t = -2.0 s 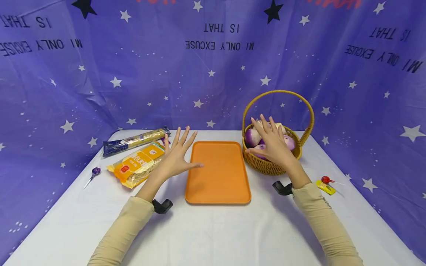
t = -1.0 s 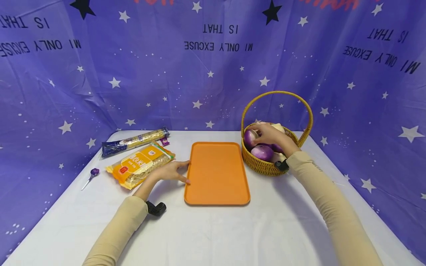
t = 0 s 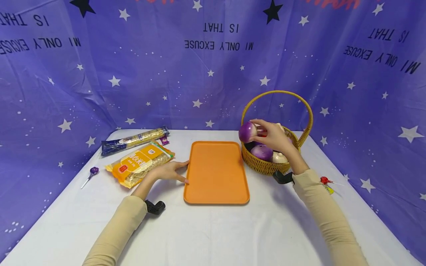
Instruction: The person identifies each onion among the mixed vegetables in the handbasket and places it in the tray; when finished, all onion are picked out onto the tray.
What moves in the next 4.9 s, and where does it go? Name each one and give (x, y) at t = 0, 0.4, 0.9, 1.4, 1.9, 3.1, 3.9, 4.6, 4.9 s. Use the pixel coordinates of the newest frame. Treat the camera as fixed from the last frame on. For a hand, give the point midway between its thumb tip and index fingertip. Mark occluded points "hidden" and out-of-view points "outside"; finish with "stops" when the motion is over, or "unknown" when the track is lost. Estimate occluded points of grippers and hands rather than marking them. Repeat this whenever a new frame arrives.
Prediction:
purple onion with white end: (248, 133) (224, 141) (205, 144) (200, 144) stops
light purple onion: (262, 152) (262, 152) (262, 152) (262, 152) (262, 152) (261, 152) (260, 146) (230, 145) (222, 145)
right hand: (249, 131) (226, 139) (205, 141) (201, 141) (204, 141) (261, 148) (259, 144) (229, 145) (220, 144)

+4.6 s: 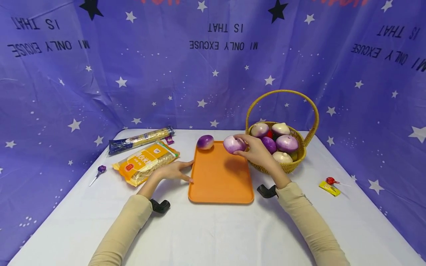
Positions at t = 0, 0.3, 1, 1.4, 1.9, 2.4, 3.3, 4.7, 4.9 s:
light purple onion: (234, 145) (226, 144) stops
white onion with purple blush: (260, 129) (260, 129) (260, 129) (260, 129) (260, 129) (259, 130) (259, 130) (211, 157) (208, 157)
right hand: (233, 145) (224, 144) (220, 141) (219, 139) (237, 139) (255, 130) (257, 128) (209, 156) (205, 155)

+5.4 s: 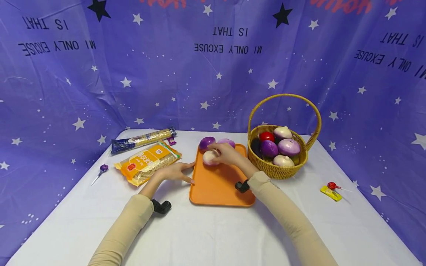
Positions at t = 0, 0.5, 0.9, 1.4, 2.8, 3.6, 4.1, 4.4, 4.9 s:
lavender onion: (288, 147) (288, 147) (288, 147) (288, 147) (262, 135) (235, 155) (234, 159) (238, 162) (238, 162)
right hand: (207, 155) (223, 153) (252, 140) (283, 138) (260, 135) (232, 155) (232, 154) (241, 145) (269, 132)

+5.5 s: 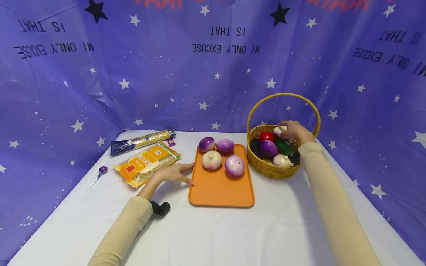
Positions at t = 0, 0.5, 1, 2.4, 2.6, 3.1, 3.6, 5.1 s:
cream onion with purple base: (281, 132) (280, 132) (280, 133) (220, 171) (215, 176) stops
right hand: (278, 130) (280, 132) (280, 132) (220, 172) (214, 176) (211, 176) (226, 160) (264, 145)

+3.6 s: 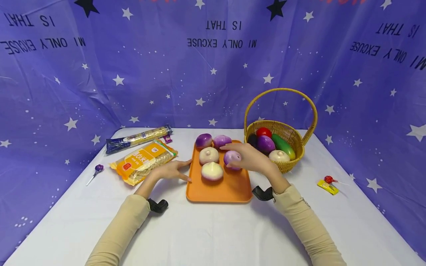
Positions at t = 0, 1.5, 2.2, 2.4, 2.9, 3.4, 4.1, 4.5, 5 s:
dark purple onion: (266, 144) (265, 143) (264, 141) (263, 135) (249, 140) (233, 161) (231, 167) stops
right hand: (223, 157) (262, 141) (262, 139) (261, 133) (250, 139) (236, 159) (233, 165) (235, 165) (243, 157)

